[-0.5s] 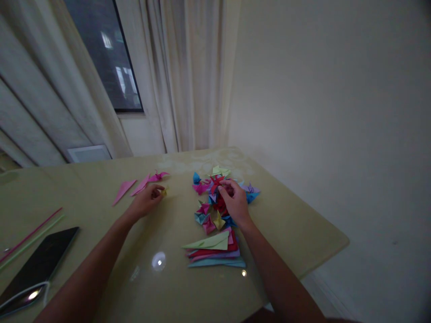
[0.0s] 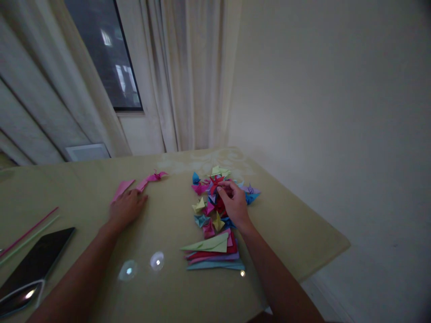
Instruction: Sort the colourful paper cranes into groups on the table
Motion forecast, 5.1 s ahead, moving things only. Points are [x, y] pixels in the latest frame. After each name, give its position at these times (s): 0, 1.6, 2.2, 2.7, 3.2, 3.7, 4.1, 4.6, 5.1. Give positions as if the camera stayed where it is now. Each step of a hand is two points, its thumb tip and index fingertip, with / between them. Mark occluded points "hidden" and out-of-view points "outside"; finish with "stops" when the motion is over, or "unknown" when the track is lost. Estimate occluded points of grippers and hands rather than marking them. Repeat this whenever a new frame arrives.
pink paper airplane: [142, 186] [213, 236] [216, 244] [216, 244] [216, 244] [216, 244] [216, 244] [216, 244] hidden
pink paper airplane: [123, 188] [123, 188] [123, 188] [140, 186] [205, 196] [211, 233] [211, 233] [211, 233] [217, 235]
magenta paper crane: [157, 177] [157, 177] [157, 177] [157, 177] [157, 177] [157, 177] [174, 178] [204, 186] [204, 186]
left hand: [145, 194]/[141, 194] [207, 235]/[202, 243] [154, 194]/[154, 193] [134, 194]/[134, 193] [197, 199]/[194, 202] [199, 212]/[190, 217] [175, 175]/[173, 176] [198, 198]/[196, 195] [212, 255]/[207, 242]
right hand: [218, 187]/[218, 185] [215, 196]/[218, 199] [212, 196]/[216, 199] [208, 198]/[212, 203] [210, 195]/[218, 201] [219, 187]/[219, 193] [223, 184]/[222, 190] [239, 179]/[236, 185] [241, 180]/[238, 186]

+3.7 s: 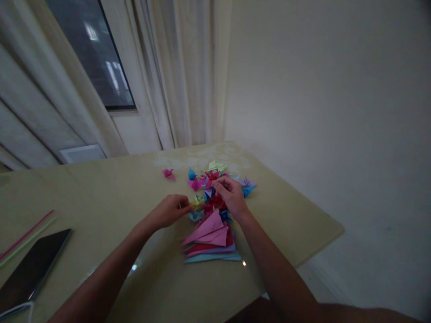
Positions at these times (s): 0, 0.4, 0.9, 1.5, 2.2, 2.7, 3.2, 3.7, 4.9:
magenta paper crane: [168, 174] [170, 176] [199, 181] [199, 181] [199, 181] [199, 181] hidden hidden hidden
stack of coloured paper airplanes: [214, 247] [214, 247] [214, 247] [220, 242] [229, 238] [231, 239] [190, 226] [187, 224] [180, 223]
left hand: [195, 207]/[187, 213] [170, 173]/[169, 173] [193, 194]/[192, 191] [210, 248]/[205, 236] [215, 241]/[219, 231] [215, 238]/[219, 234] [201, 228]/[195, 208] [198, 226]/[197, 207] [195, 225]/[193, 206]
right hand: [213, 181]/[214, 188] [217, 179]/[217, 185] [234, 172]/[232, 179] [235, 174]/[233, 180] [230, 176]/[227, 181] [229, 177]/[226, 182] [187, 235]/[179, 200] [188, 233]/[187, 190] [180, 239]/[186, 205]

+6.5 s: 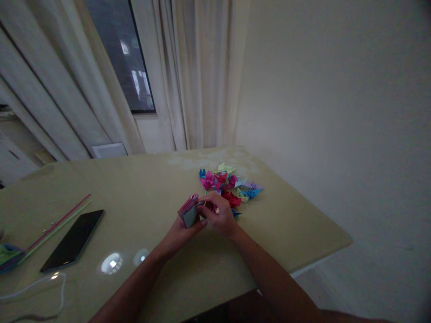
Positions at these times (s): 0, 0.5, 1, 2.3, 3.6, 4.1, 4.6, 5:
stack of coloured paper airplanes: [190, 213] [191, 219] [193, 222] [199, 220] [199, 213] [197, 214] [200, 210] [205, 181]
left hand: [205, 218]/[201, 201] [206, 221]/[204, 216] [204, 221]/[201, 224] [205, 222]/[203, 227] [190, 207]/[203, 221] [187, 206]/[203, 222] [189, 206]/[199, 223] [208, 186]/[204, 193]
right hand: [199, 205]/[197, 202] [183, 237]/[183, 206] [190, 223]/[184, 209] [189, 222]/[195, 218] [204, 206]/[199, 195] [202, 204]/[199, 206] [212, 194]/[206, 199] [267, 175]/[254, 179]

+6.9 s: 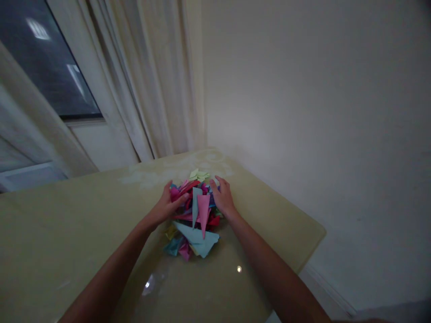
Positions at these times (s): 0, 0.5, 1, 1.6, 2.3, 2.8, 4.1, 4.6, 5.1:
pile of colourful paper cranes: [196, 213] [183, 209] [189, 226] [180, 222] [180, 222] [180, 222] [175, 214] [181, 218] [175, 217]
left hand: [187, 193]/[172, 181] [179, 185]/[164, 162] unknown
right hand: [211, 180]/[213, 178] [188, 167]/[190, 167] [177, 197]/[179, 200] [223, 207]/[223, 197] [231, 207]/[232, 201] [232, 207]/[234, 201] [191, 215]/[183, 201] [172, 185]/[176, 183] [160, 184]/[158, 176]

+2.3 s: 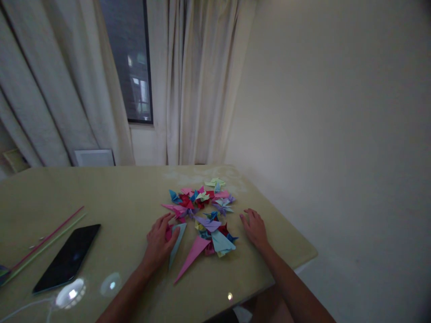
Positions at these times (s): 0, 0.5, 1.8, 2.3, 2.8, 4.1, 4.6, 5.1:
pile of colourful paper cranes: [202, 216] [202, 216] [201, 209] [201, 216] [201, 211] [190, 222] stops
left hand: [177, 227]/[175, 215] [187, 234]/[186, 222] [189, 210]/[187, 204] [204, 211]/[193, 194] [192, 197]/[194, 183] [165, 228]/[157, 211] [190, 202]/[186, 186] [157, 225]/[149, 207]
right hand: [243, 216]/[243, 212] [243, 216]/[245, 213] [215, 212]/[210, 201] [200, 188]/[202, 188] [201, 184]/[198, 179] [206, 187]/[211, 180] [182, 187]/[179, 193] [222, 202]/[223, 196]

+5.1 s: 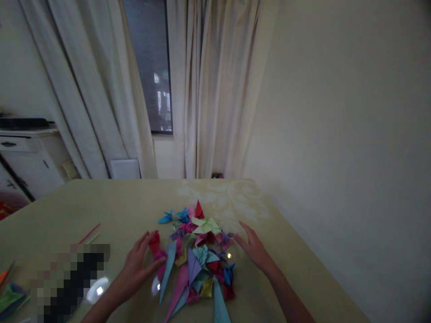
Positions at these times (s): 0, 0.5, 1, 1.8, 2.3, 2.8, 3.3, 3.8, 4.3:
pile of colourful paper cranes: [198, 251] [194, 243] [196, 244] [194, 238] [194, 238] [192, 231] [190, 243] [181, 243] [161, 235]
left hand: [160, 254]/[156, 230] [202, 265]/[202, 233] [177, 243]/[175, 219] [192, 238]/[192, 219] [187, 249]/[176, 222] [180, 214]/[174, 200] [189, 230]/[189, 209] [237, 291]/[239, 263] [174, 256]/[178, 235]
right hand: [235, 233]/[238, 221] [197, 235]/[199, 227] [224, 230]/[220, 220] [208, 229]/[204, 224] [205, 227]/[208, 217] [206, 204]/[210, 194] [190, 212]/[190, 212] [232, 227]/[230, 224] [227, 231]/[226, 226]

